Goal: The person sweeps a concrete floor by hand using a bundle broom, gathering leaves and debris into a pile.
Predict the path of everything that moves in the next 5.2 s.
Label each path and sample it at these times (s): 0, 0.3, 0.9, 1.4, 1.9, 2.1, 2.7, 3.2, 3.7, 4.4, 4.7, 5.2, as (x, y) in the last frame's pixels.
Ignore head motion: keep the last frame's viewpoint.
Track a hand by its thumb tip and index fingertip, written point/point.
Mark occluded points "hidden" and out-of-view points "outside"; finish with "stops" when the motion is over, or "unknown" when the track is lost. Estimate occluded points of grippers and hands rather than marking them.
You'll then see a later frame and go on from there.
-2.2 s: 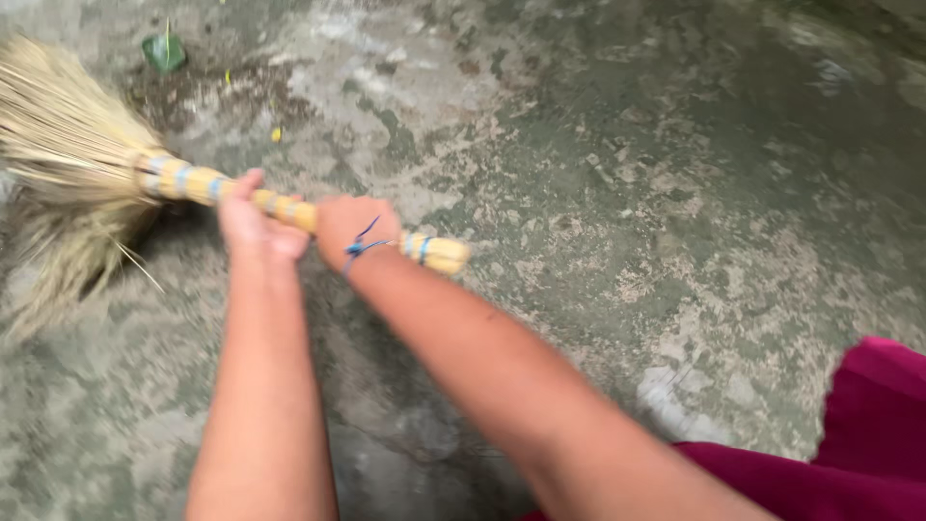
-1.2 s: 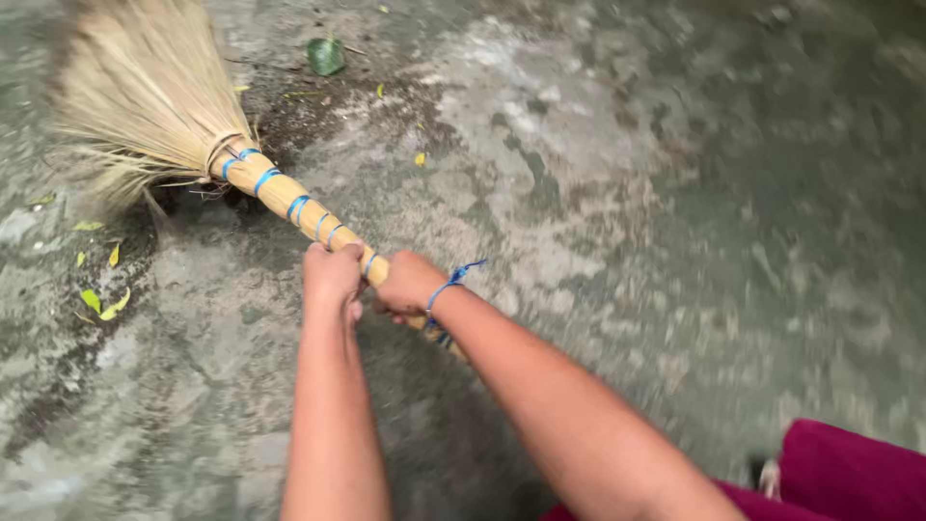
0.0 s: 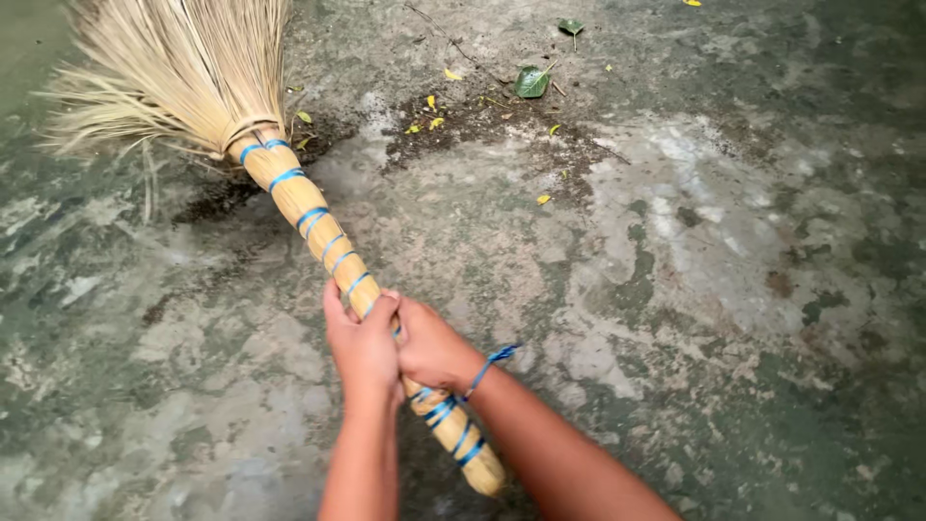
straw bundle broom with blue bands: (268, 156) (214, 215) (358, 194) (99, 366) (372, 182) (274, 162) (448, 209) (290, 317) (420, 155) (492, 188) (392, 105) (409, 193)
left hand: (388, 294)/(343, 271) (334, 306)/(314, 290) (357, 265)/(362, 255) (272, 363)/(263, 356) (396, 262)/(396, 251) (356, 268)/(380, 257) (511, 276)/(518, 282) (446, 312)/(420, 329) (481, 273)/(465, 257) (552, 272)/(541, 273) (421, 227)/(415, 234) (477, 275)/(480, 279)
right hand: (365, 351)/(358, 317) (343, 364)/(327, 339) (348, 310)/(351, 306) (325, 392)/(299, 370) (386, 316)/(396, 303) (394, 325)/(393, 301) (492, 315)/(500, 304) (463, 363)/(465, 362) (456, 318)/(462, 289) (524, 290)/(533, 291) (415, 295)/(417, 237) (469, 310)/(459, 287)

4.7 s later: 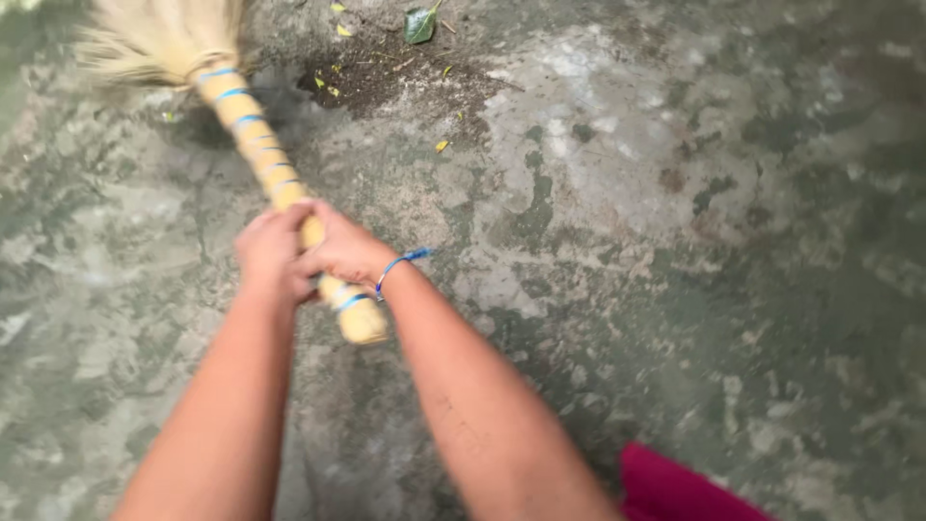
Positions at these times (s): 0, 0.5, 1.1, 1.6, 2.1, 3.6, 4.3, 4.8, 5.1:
straw bundle broom with blue bands: (224, 87) (293, 171) outside (158, 103) outside outside outside outside outside
left hand: (302, 201)/(303, 210) (382, 236)/(387, 240) (120, 173)/(149, 176) (217, 156)/(229, 151) outside outside outside outside outside
right hand: (295, 267)/(291, 213) (377, 272)/(368, 251) (149, 208)/(139, 202) (176, 190)/(196, 158) outside outside outside outside outside

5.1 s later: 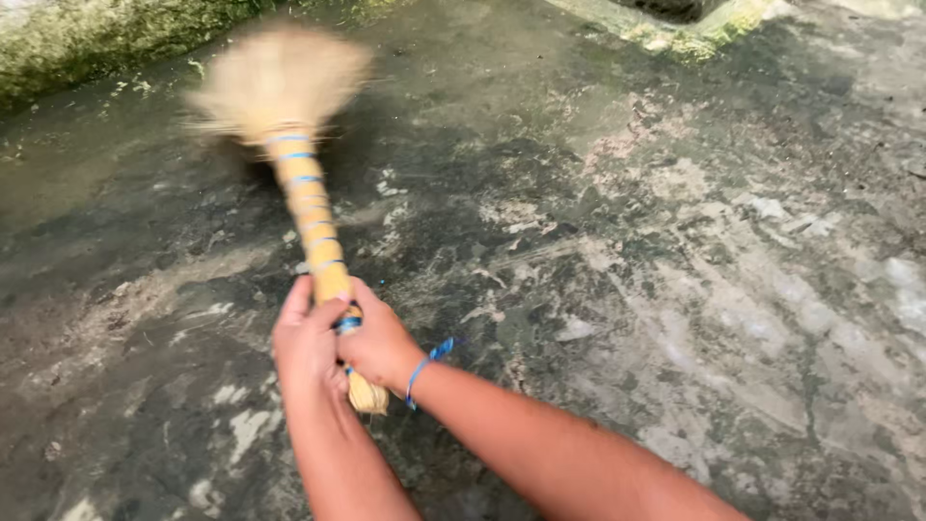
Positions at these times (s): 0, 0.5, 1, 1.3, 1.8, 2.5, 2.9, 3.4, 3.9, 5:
straw bundle broom with blue bands: (295, 162) (330, 196) (622, 64) (564, 109) (790, 112) (514, 96) (768, 110) (660, 73) outside outside
left hand: (349, 294)/(334, 269) (416, 232)/(394, 231) (586, 200)/(556, 178) (630, 172)/(618, 184) (713, 197)/(715, 181) (565, 140)/(559, 142) (688, 169)/(686, 163) (756, 120)/(710, 129) (896, 192)/(881, 188) (925, 193)/(921, 172)
right hand: (331, 336)/(334, 286) (377, 260)/(389, 230) (541, 208)/(564, 187) (600, 191)/(591, 190) (692, 189)/(701, 185) (587, 143)/(578, 145) (680, 161)/(683, 157) (759, 134)/(740, 140) (891, 187)/(884, 191) (902, 203)/(916, 214)

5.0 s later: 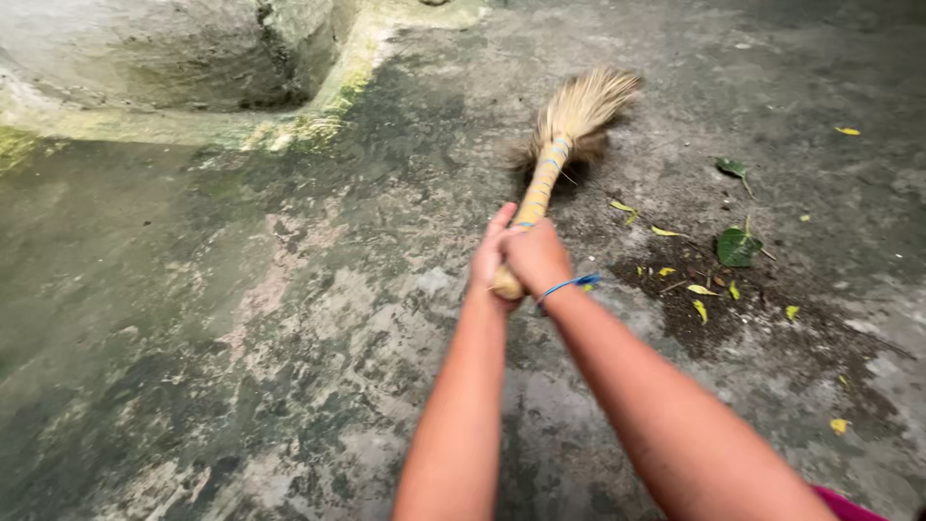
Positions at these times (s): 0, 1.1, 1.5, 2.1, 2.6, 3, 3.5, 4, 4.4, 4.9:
straw bundle broom with blue bands: (551, 159) (284, 265) (269, 283) (464, 229) (419, 287) (647, 168) (528, 220) (593, 196) (600, 216) (614, 217)
left hand: (518, 229)/(512, 202) (316, 306)/(326, 318) (307, 311)/(308, 330) (413, 302)/(433, 291) (513, 293)/(505, 296) (661, 221)/(651, 219) (597, 277)/(588, 277) (626, 254)/(620, 265) (680, 308)/(622, 299) (697, 336)/(639, 303)
right hand: (510, 243)/(529, 240) (325, 309)/(316, 323) (300, 341)/(296, 357) (385, 309)/(399, 300) (553, 280)/(536, 299) (658, 236)/(647, 220) (612, 289)/(589, 275) (626, 270)/(619, 275) (697, 348)/(723, 336) (757, 345)/(753, 344)

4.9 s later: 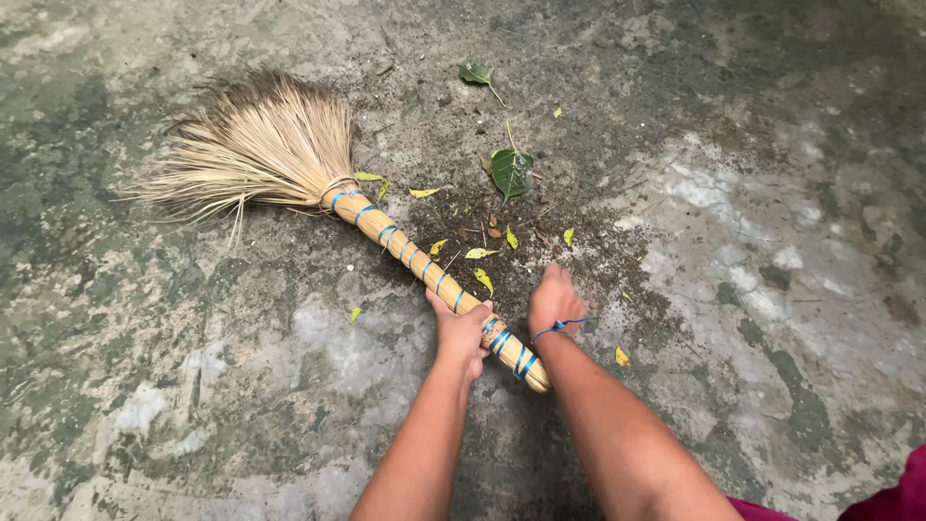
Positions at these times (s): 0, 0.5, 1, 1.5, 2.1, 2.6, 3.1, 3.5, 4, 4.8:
straw bundle broom with blue bands: (352, 204) (338, 204) (293, 197) (237, 194) outside (212, 179) (35, 209) (263, 144) (283, 201) (229, 328)
long thin twig: (503, 207) (493, 236) hidden hidden hidden hidden hidden hidden hidden hidden
left hand: (490, 308)/(427, 288) (467, 306)/(416, 272) (393, 297)/(369, 273) (292, 295)/(299, 284) (134, 294)/(72, 295) (252, 293)/(233, 244) (234, 262)/(178, 266) (314, 253)/(303, 233) (458, 253)/(418, 257) (460, 286)/(394, 320)
right hand: (552, 278)/(549, 275) (492, 249)/(492, 248) (142, 331)/(108, 316) (268, 251)/(280, 242) (145, 326)/(169, 364) (206, 325)/(205, 338) (224, 294)/(217, 311) (273, 283)/(268, 284) (469, 283)/(468, 301) (486, 310)/(496, 327)

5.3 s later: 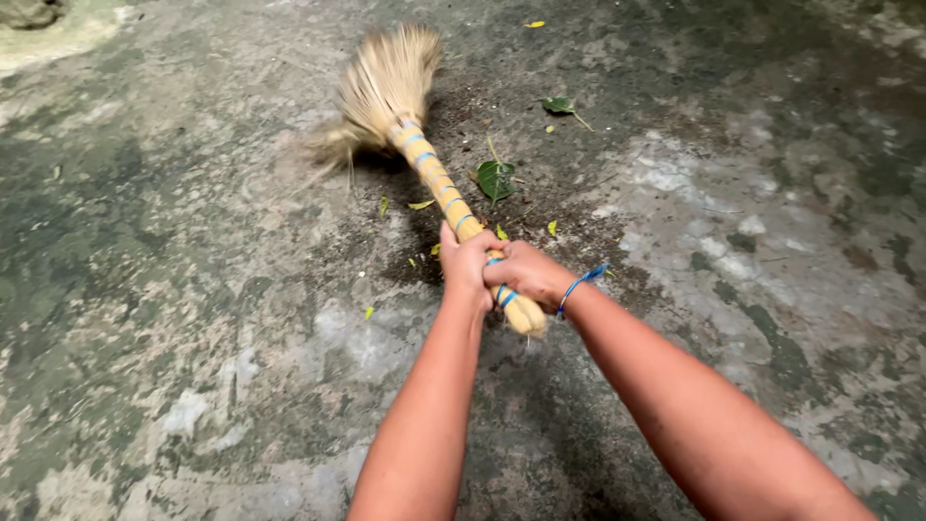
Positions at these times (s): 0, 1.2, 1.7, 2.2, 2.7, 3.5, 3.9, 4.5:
straw bundle broom with blue bands: (411, 140) (320, 130) (275, 194) (88, 215) (204, 177) (310, 212) (274, 178) (452, 188)
left hand: (496, 240)/(468, 213) (461, 250)/(413, 232) (353, 277)/(319, 252) (232, 325)/(176, 303) (242, 295)/(225, 258) (368, 315)/(349, 288) (426, 262)/(391, 266) (571, 249)/(570, 254)
right hand: (483, 277)/(474, 269) (453, 287)/(454, 292) (325, 317)/(331, 317) (217, 377)/(215, 374) (201, 331)/(209, 326) (329, 358)/(338, 356) (423, 330)/(420, 318) (589, 299)/(594, 289)

